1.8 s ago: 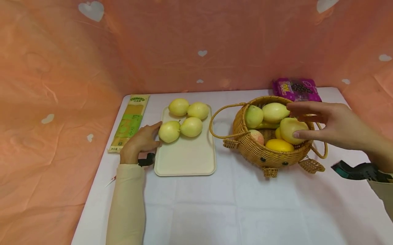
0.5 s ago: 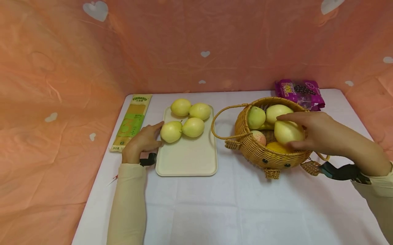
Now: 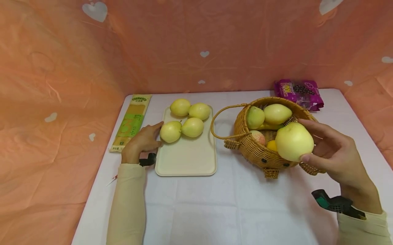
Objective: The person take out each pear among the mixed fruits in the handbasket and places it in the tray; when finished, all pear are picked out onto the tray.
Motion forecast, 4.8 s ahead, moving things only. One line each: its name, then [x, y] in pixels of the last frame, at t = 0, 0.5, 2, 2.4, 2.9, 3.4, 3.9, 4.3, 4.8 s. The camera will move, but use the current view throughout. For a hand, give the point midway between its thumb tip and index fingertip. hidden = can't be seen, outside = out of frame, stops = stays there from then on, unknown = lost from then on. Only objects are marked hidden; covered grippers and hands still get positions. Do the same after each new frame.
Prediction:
pale yellow pear: [294, 142] [265, 154] [178, 156] [174, 156] [174, 156] [172, 155] [170, 148] [170, 141] [170, 141]
right hand: [296, 141] [267, 152] [176, 151] [170, 152] [168, 154] [168, 156] [169, 148] [171, 141] [171, 142]

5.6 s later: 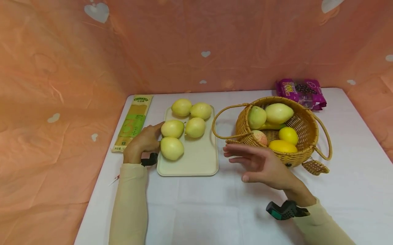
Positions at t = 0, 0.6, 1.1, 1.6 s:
right hand: [231, 162] [290, 144] [282, 122] [266, 117]

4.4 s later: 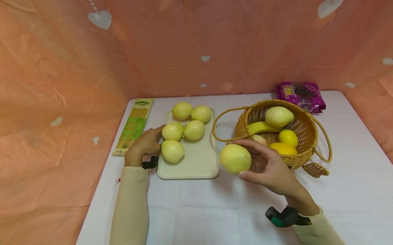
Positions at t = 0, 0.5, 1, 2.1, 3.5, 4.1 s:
yellow-green pear: [236, 159] [215, 155] [202, 154] [192, 144] [195, 147] [195, 147]
right hand: [234, 158] [213, 155] [198, 153] [188, 145] [263, 147] [286, 128]

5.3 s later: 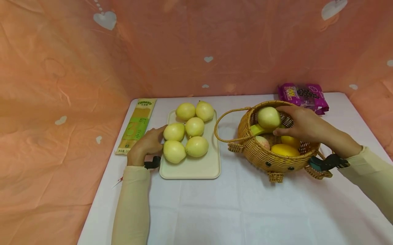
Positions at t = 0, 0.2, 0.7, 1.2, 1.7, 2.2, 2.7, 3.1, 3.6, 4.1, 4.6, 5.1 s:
pale yellow pear: [269, 118] [267, 118] [259, 124] [257, 129] [256, 130] [259, 131] [273, 131] [290, 145] [232, 171] [190, 175] [182, 170] [182, 168]
right hand: [272, 121] [269, 119] [260, 123] [257, 130] [255, 131] [254, 134] [270, 133] [288, 145] [230, 171] [184, 174] [178, 169] [179, 168]

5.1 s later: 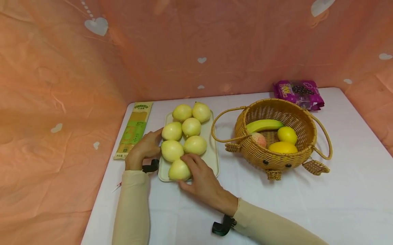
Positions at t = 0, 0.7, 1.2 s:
pale yellow pear: [180, 170] [186, 167] [193, 171]
left hand: [164, 139] [164, 138] [157, 136]
right hand: [177, 170] [184, 169] [211, 171]

